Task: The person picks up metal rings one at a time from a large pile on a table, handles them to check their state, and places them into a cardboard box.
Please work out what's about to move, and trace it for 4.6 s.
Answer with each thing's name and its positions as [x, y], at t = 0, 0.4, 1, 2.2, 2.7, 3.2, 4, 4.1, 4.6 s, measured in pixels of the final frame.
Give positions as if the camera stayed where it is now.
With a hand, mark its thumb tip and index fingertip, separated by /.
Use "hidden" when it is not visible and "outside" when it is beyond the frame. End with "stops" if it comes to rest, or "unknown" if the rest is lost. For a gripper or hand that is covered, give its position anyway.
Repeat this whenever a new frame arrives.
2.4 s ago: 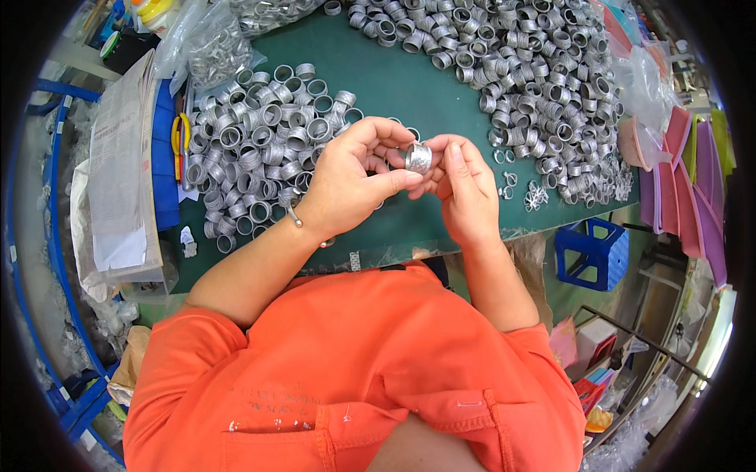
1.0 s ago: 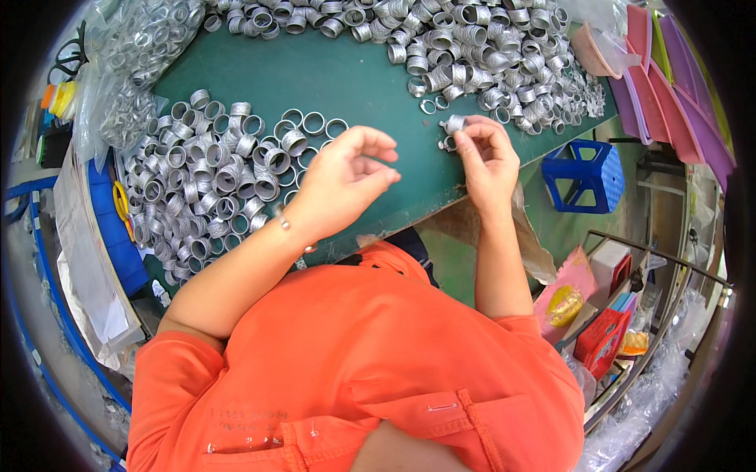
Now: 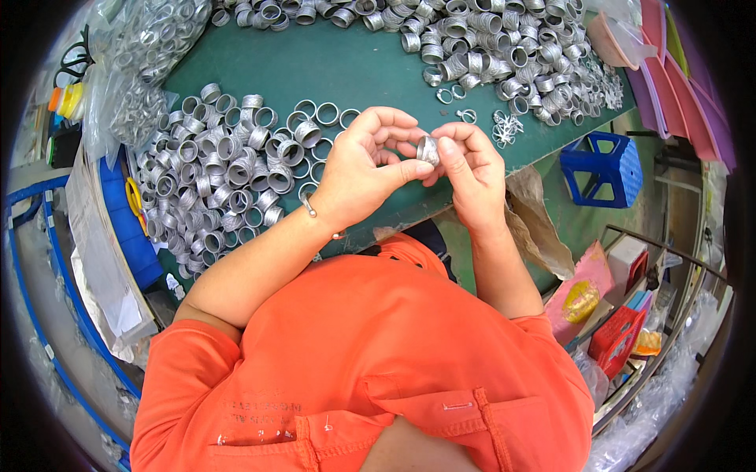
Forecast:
ribbed silver metal ring: [428, 150] [481, 167] hidden hidden hidden hidden hidden hidden hidden
ribbed silver metal ring: hidden hidden hidden hidden [279, 21] [369, 94] [389, 132] [396, 138] [539, 208]
left hand: [424, 165]/[412, 123] [420, 168]/[418, 137] [396, 161]/[396, 135] [373, 143]/[380, 104] [279, 31]/[269, 13] [367, 115]/[362, 79] [384, 128]/[383, 124] [390, 138]/[389, 132] [267, 29]/[258, 10]
right hand: [442, 144]/[436, 135] [477, 181]/[485, 160] [480, 89]/[481, 78] [491, 170]/[500, 161] [508, 161]/[511, 156] [390, 95]/[377, 99] [403, 137]/[394, 143] [406, 148]/[404, 149] [534, 205]/[541, 196]

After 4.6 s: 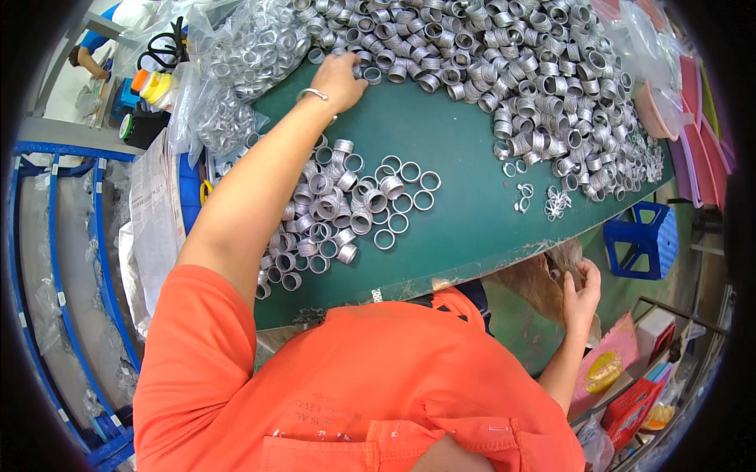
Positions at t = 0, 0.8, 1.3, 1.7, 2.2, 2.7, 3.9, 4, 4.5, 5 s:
ribbed silver metal ring: [357, 71] [477, 191] hidden hidden hidden hidden hidden hidden hidden hidden
ribbed silver metal ring: hidden [429, 91] [425, 87] [465, 142] [580, 270] hidden hidden hidden hidden hidden
left hand: [360, 77]/[353, 56] [443, 192]/[456, 161] [425, 96]/[414, 78] [456, 137]/[450, 119] [404, 99]/[405, 85] [408, 94]/[408, 86] unknown
right hand: [573, 275]/[579, 267] [484, 202]/[484, 190] [579, 271]/[584, 262] [519, 185]/[514, 170] [573, 271]/[580, 261] [558, 206]/[557, 202] [410, 251]/[394, 258] [406, 258]/[393, 265] [423, 276]/[410, 280] [460, 260]/[456, 252]

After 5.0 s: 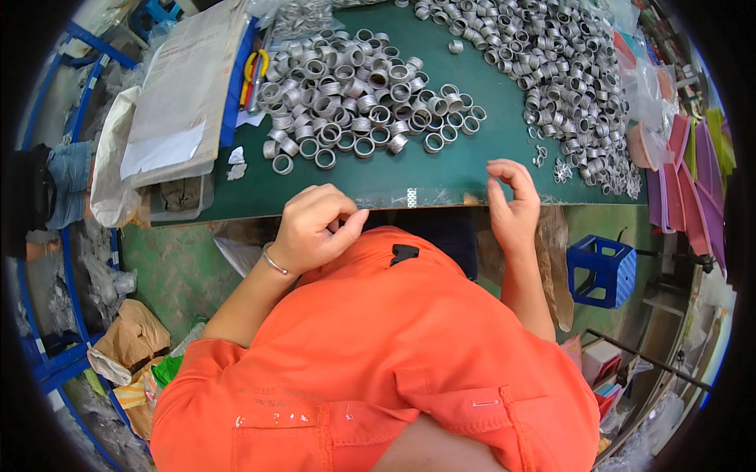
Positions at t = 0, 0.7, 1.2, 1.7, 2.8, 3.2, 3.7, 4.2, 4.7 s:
ribbed silver metal ring: [456, 47] [457, 45] [443, 38] [451, 37] [426, 39] hidden hidden hidden hidden
ribbed silver metal ring: hidden hidden hidden hidden [449, 38] [440, 50] [444, 56] hidden hidden
ribbed silver metal ring: hidden hidden hidden hidden hidden hidden hidden [450, 37] [441, 55]
left hand: [356, 208]/[348, 212] [424, 43]/[418, 35] [440, 69]/[432, 35] [432, 66]/[432, 45] [416, 47]/[416, 42] [437, 39]/[433, 41] [430, 68]/[432, 50] [417, 62]/[421, 48] [427, 43]/[428, 49]
right hand: [495, 179]/[495, 169] [460, 54]/[467, 54] [452, 59]/[457, 44] [442, 68]/[465, 33] [456, 37]/[454, 35] [449, 47]/[441, 43] [444, 67]/[447, 52] [454, 43]/[455, 43] [449, 65]/[458, 49]

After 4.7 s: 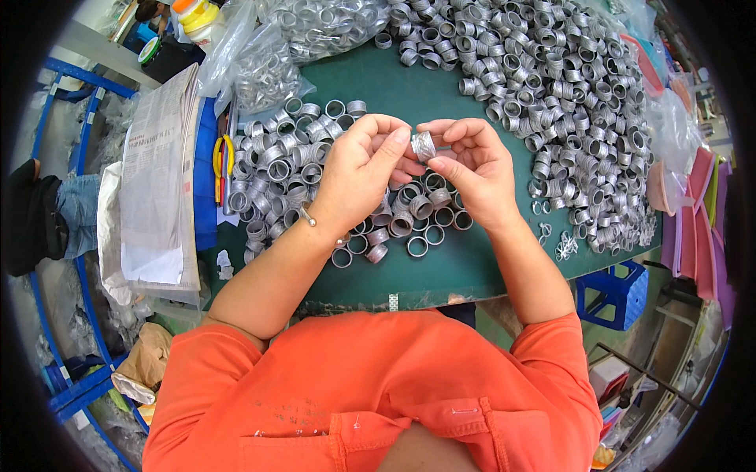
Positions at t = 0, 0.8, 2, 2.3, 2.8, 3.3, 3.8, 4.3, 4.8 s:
ribbed silver metal ring: [423, 146] [562, 308] hidden hidden hidden hidden hidden hidden hidden
ribbed silver metal ring: hidden hidden [521, 226] [496, 227] [500, 227] [546, 264] hidden hidden hidden
left hand: [404, 132]/[408, 133] [470, 207]/[483, 194] [504, 233]/[497, 202] [489, 245]/[499, 196] [479, 220]/[487, 197] [478, 223]/[483, 209] [490, 242]/[497, 232] [502, 254]/[504, 219] [481, 259]/[500, 226]
right hand: [433, 161]/[446, 136] [556, 301]/[563, 300] [520, 242]/[531, 238] [519, 217]/[509, 212] [498, 242]/[518, 215] [539, 266]/[555, 258] [563, 233]/[573, 224] [506, 260]/[538, 244] [514, 267]/[526, 253]

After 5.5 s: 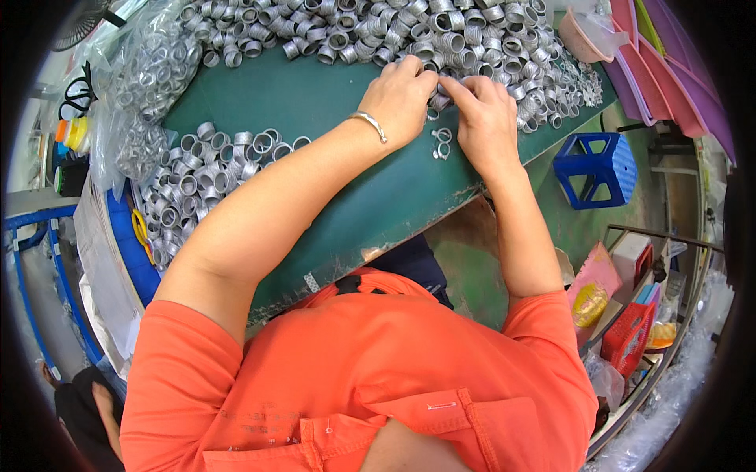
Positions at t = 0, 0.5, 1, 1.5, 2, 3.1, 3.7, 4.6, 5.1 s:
ribbed silver metal ring: hidden [462, 102] [480, 128] [452, 144] [448, 155] [288, 130] stops
ribbed silver metal ring: hidden hidden hidden hidden hidden [424, 134] [405, 153] [326, 130] [290, 122]
ribbed silver metal ring: hidden hidden hidden hidden hidden hidden hidden [389, 136] [375, 161]
left hand: [420, 104]/[433, 79] [419, 105]/[427, 84] [425, 104]/[435, 88] [445, 166]/[452, 138] [441, 172]/[441, 150] [385, 139]/[387, 130] [389, 163]/[384, 124] [337, 141]/[333, 121] [368, 180]/[364, 125]
right hand: [465, 104]/[447, 86] [456, 126]/[480, 100] [481, 149]/[479, 121] [475, 145]/[445, 142] [470, 152]/[435, 153] [433, 131]/[452, 111] [408, 171]/[434, 134] [394, 153]/[397, 145] [390, 157]/[389, 144]

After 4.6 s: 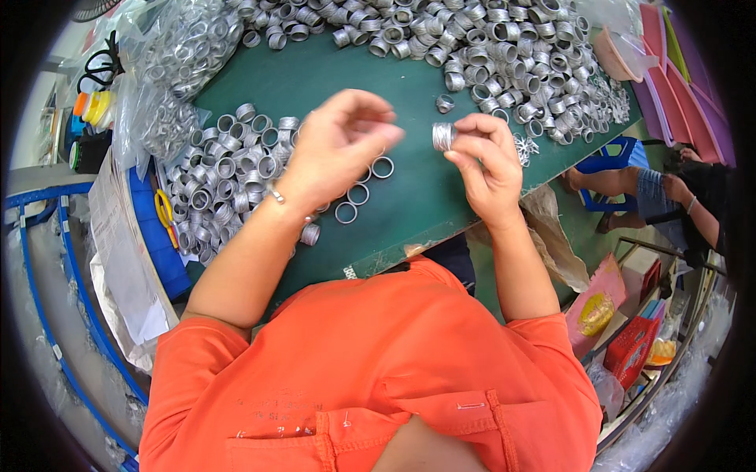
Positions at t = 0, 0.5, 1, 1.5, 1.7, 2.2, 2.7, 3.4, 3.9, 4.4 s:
ribbed silver metal ring: [386, 124] [347, 111] hidden hidden hidden hidden hidden hidden hidden hidden
ribbed silver metal ring: [443, 136] [429, 159] hidden hidden hidden hidden hidden hidden hidden hidden
small dull metal ring piece: [444, 104] [444, 104] [444, 104] [534, 130] [552, 151] stops
ribbed silver metal ring: hidden hidden hidden hidden hidden hidden hidden hidden [492, 110] [495, 139]
left hand: [392, 135]/[388, 114] [422, 177]/[423, 123] [367, 130]/[366, 113] [342, 122]/[334, 110] [347, 119]/[340, 106] [354, 116]/[351, 97] [435, 171]/[425, 134] [429, 172]/[418, 130] [336, 139]/[345, 123] [337, 133]/[340, 117]
right hand: [445, 153]/[450, 146] [444, 157]/[442, 144] [413, 137]/[411, 122] [526, 136]/[544, 125] [548, 156]/[556, 148] [494, 130]/[498, 129] [449, 178]/[468, 146] [438, 185]/[465, 145] [502, 111]/[500, 102] [506, 138]/[505, 129]

